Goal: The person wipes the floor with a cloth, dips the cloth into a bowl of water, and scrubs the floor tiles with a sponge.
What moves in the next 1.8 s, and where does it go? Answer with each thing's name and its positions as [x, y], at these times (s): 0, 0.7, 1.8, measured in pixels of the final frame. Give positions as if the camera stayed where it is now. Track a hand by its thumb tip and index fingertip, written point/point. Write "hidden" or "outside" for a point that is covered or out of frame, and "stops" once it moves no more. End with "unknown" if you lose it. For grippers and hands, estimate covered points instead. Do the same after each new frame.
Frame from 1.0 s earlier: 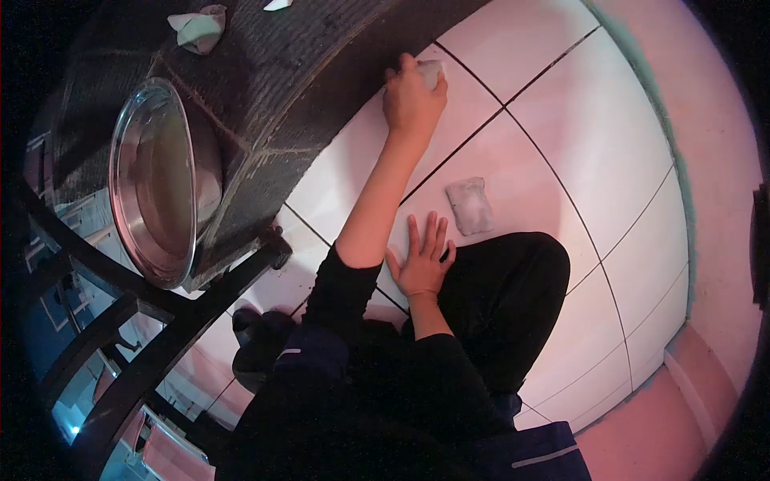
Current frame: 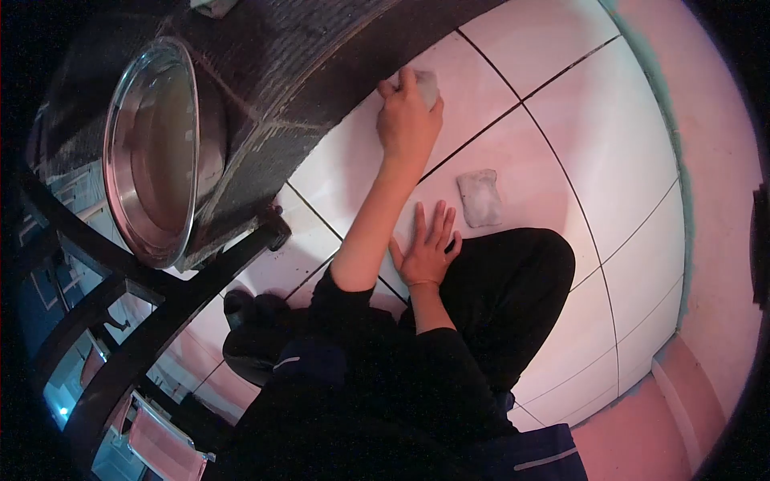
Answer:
bunched gray cloth: [422, 89] [417, 94] [377, 166]
left hand: [438, 98]/[412, 82] [428, 99]/[403, 81] [393, 167]/[368, 155]

